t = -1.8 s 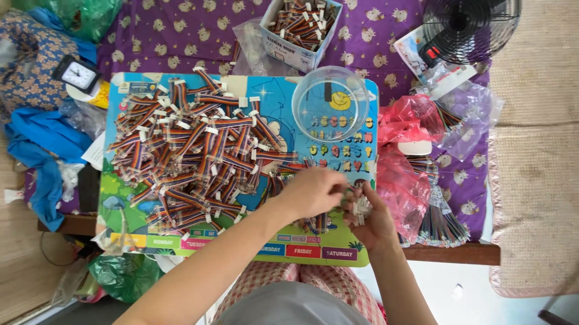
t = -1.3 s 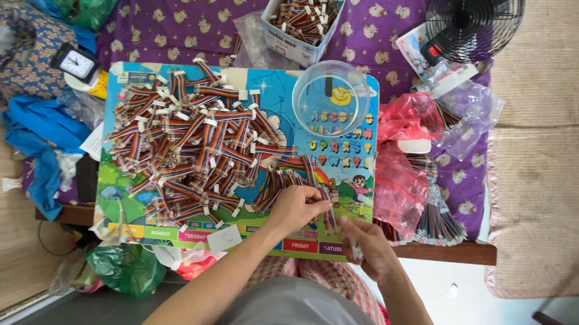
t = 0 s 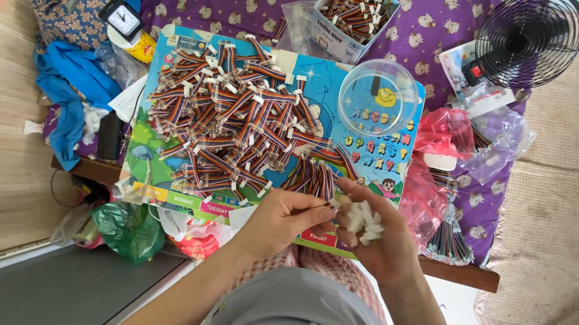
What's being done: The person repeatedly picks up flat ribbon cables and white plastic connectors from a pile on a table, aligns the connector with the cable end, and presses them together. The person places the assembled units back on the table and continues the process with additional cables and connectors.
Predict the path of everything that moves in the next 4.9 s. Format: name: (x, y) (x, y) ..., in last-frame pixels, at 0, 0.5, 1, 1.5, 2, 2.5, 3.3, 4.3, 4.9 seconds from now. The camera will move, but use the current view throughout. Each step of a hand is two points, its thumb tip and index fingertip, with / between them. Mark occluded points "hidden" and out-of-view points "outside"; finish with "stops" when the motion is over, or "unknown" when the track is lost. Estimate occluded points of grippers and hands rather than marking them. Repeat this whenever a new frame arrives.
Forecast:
handful of white connectors: (364, 222) (357, 232) (356, 241) (359, 237) (367, 239) (370, 238) (371, 233) (371, 230) (359, 231)
multicolored ribbon cable: (326, 208) (327, 230) (323, 220) (326, 226) (321, 233) (321, 232) (325, 225) (324, 223) (320, 221)
left hand: (333, 213)/(335, 226) (333, 233)/(331, 246) (326, 226)/(331, 235) (327, 234)/(329, 242) (326, 235)/(316, 246) (328, 237)/(313, 245) (328, 231)/(320, 239) (326, 223)/(316, 241) (320, 223)/(296, 235)
right hand: (356, 191)/(338, 184) (345, 206)/(335, 193) (334, 225)/(330, 207) (335, 234)/(330, 206) (339, 236)/(331, 220) (341, 234)/(335, 220) (337, 231)/(335, 218) (337, 227)/(335, 217) (323, 228)/(323, 219)

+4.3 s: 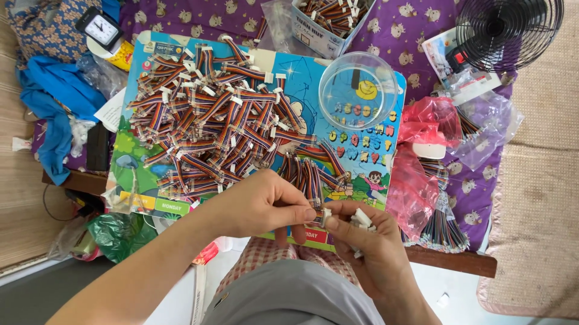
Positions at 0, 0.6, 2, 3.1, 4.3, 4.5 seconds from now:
handful of white connectors: (362, 221) (350, 223) hidden hidden (380, 205) (366, 209)
multicolored ribbon cable: (311, 217) (309, 214) (208, 115) stops
multicolored ribbon cable: (333, 160) (333, 160) (336, 157) (336, 164) (314, 232) (319, 192)
white plastic connector: (327, 216) (318, 215) (221, 101) (223, 105) stops
left hand: (315, 217)/(307, 235) (310, 218)/(287, 230) (223, 115)/(214, 100) (322, 179)/(325, 180) (342, 214)/(349, 222) (331, 193)/(334, 204)
right hand: (328, 221)/(326, 210) (315, 222)/(314, 213) (341, 173)/(349, 165) (341, 181)/(340, 181) (342, 195)/(332, 192) (369, 172)/(341, 182)

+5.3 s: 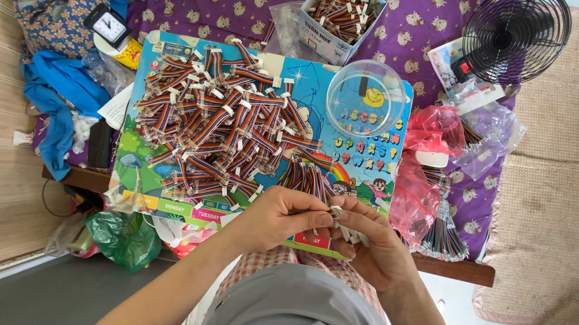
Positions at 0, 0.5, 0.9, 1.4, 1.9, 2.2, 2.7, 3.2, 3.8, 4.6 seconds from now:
handful of white connectors: (351, 235) (355, 226) (360, 229) (362, 227) (363, 227) (363, 227) (359, 228) (354, 230) (361, 227) (357, 226)
multicolored ribbon cable: (321, 217) (314, 227) (312, 226) (312, 224) (314, 222) (315, 221) (313, 219) (311, 220) (311, 208) (316, 209)
white plastic connector: (336, 211) (327, 223) (327, 224) (327, 225) (327, 223) (328, 222) (325, 218) (320, 221) (329, 214) (326, 209)
left hand: (331, 219)/(333, 230) (323, 231)/(325, 238) (317, 232)/(309, 242) (319, 235)/(304, 245) (320, 224)/(310, 232) (320, 226)/(310, 234) (314, 219)/(304, 236) (312, 219)/(289, 228) (321, 208)/(313, 208) (312, 207)/(311, 210)
right hand: (338, 216)/(333, 205) (332, 227)/(327, 217) (332, 229)/(329, 220) (334, 231)/(329, 219) (330, 227)/(332, 222) (331, 227)/(332, 221) (329, 222)/(329, 218) (321, 225)/(324, 220) (330, 218)/(331, 215) (328, 216)/(328, 212)

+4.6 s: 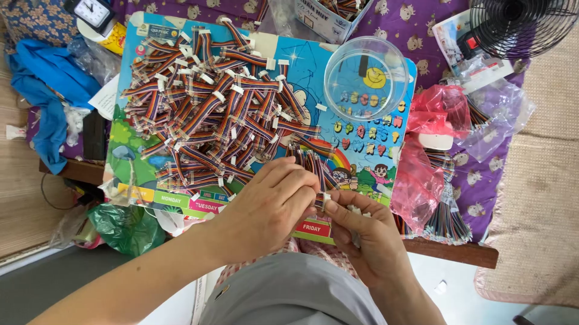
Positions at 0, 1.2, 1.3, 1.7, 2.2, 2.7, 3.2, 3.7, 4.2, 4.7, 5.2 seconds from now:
handful of white connectors: (358, 215) (363, 216) (361, 216) (357, 220) (342, 211) (343, 216) (343, 217) (344, 219) (344, 222) (333, 238) (336, 264)
multicolored ribbon cable: (315, 200) (151, 162) (144, 162) (150, 162) stops
multicolored ribbon cable: hidden hidden hidden hidden hidden (291, 162) (300, 179) (288, 186) (286, 250) (286, 221) (285, 240)
white plastic connector: (326, 200) (143, 142) stops
white plastic connector: hidden hidden hidden hidden hidden hidden hidden hidden hidden (323, 220) (309, 237)
left hand: (310, 198)/(309, 201) (139, 151)/(137, 147) (137, 144)/(130, 136) (300, 112)/(303, 119) (352, 188)/(348, 182) (296, 182)/(286, 189) (309, 205)/(318, 201) (295, 184)/(307, 190) (300, 236)/(301, 247) (292, 224)/(295, 237) (288, 248)/(293, 259)
right hand: (328, 206)/(328, 201) (359, 182)/(343, 194) (354, 189)/(339, 193) (355, 186)/(337, 194) (346, 184)/(337, 193) (332, 194)/(322, 193) (301, 215)/(310, 231) (295, 217)/(308, 236) (306, 213)/(298, 208) (330, 216)/(302, 201) (317, 243)/(307, 225)

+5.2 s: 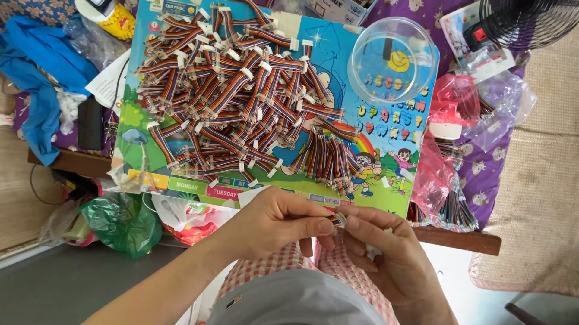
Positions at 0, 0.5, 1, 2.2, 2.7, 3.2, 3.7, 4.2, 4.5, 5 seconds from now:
handful of white connectors: (373, 246) (393, 247) (398, 234) (393, 227) (391, 225) (383, 225) (371, 208) (362, 195) (358, 189) (375, 202)
multicolored ribbon cable: (326, 220) (345, 239) (359, 235) (354, 221) (357, 213) (350, 210) (252, 149) stops
white plastic connector: (341, 219) (353, 232) (368, 232) (363, 222) (363, 213) (359, 212) (274, 146) stops
left hand: (332, 227)/(335, 239) (347, 242)/(339, 258) (358, 236)/(349, 252) (357, 231)/(345, 235) (361, 223)/(341, 235) (347, 213)/(314, 216) (269, 154)/(257, 165) (328, 184)/(317, 181) (330, 185)/(325, 182) (357, 174)/(355, 176)
right hand: (351, 225)/(339, 208) (362, 233)/(347, 217) (373, 238)/(363, 221) (365, 229)/(360, 215) (360, 222)/(358, 211) (352, 219)/(350, 210) (361, 202)/(357, 207) (350, 185)/(349, 185) (341, 183)/(344, 181) (342, 193)/(337, 190)

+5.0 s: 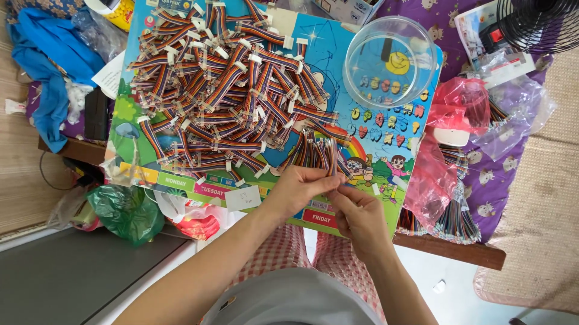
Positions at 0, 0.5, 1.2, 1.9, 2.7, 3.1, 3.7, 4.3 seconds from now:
handful of white connectors: (363, 208) (383, 230) (387, 220) (373, 231) (368, 239) (379, 242) (385, 249) (383, 226)
multicolored ribbon cable: (332, 164) (334, 202) (345, 197) (345, 214) (339, 215) (346, 217) (323, 221) (329, 218)
left hand: (344, 179)/(344, 180) (353, 190)/(360, 192) (351, 201)/(351, 217) (350, 221)/(351, 230) (344, 223)/(345, 230) (351, 225)/(350, 235) (343, 226)/(333, 240) (340, 227)/(334, 232)
right hand: (331, 196)/(327, 193) (367, 199)/(368, 220) (386, 205)/(353, 175) (359, 221)/(357, 213) (350, 211)/(343, 208) (357, 216)/(344, 205) (362, 226)/(347, 209) (357, 225)/(348, 208)

